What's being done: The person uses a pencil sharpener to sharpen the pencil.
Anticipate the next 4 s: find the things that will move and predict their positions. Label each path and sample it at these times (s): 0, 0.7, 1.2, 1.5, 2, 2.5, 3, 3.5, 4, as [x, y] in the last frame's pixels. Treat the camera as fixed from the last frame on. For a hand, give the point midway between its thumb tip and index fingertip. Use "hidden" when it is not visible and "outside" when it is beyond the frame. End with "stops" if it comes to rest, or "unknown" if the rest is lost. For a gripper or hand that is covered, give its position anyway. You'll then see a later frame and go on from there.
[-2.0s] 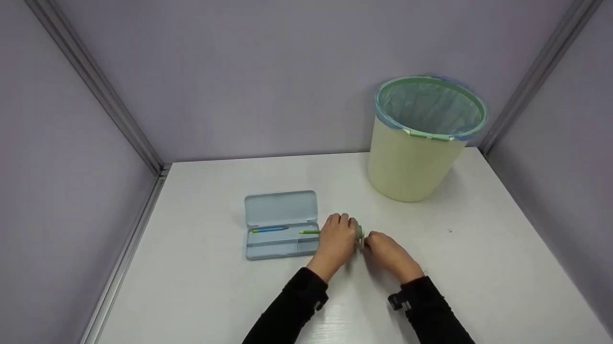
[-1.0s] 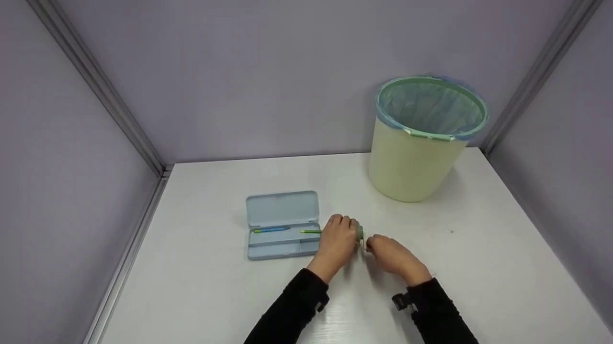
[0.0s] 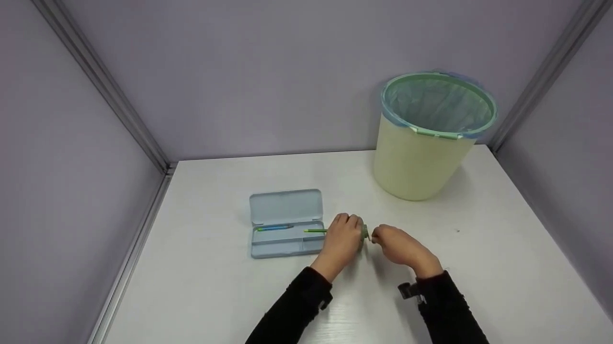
right hand: [374, 238] [375, 232] [375, 226] [375, 224] [375, 224] [373, 224] [373, 224] [371, 217] [369, 215]

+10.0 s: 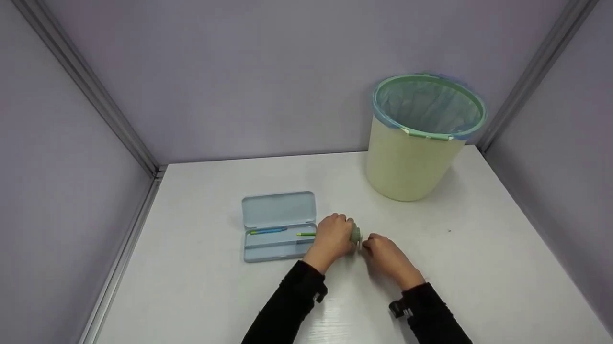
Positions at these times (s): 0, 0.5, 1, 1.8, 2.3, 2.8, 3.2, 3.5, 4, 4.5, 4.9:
right hand: [365, 249] [365, 251] [366, 251] [365, 243] [366, 239] [368, 233] [366, 226] [366, 224] [367, 224] [366, 220] [365, 218]

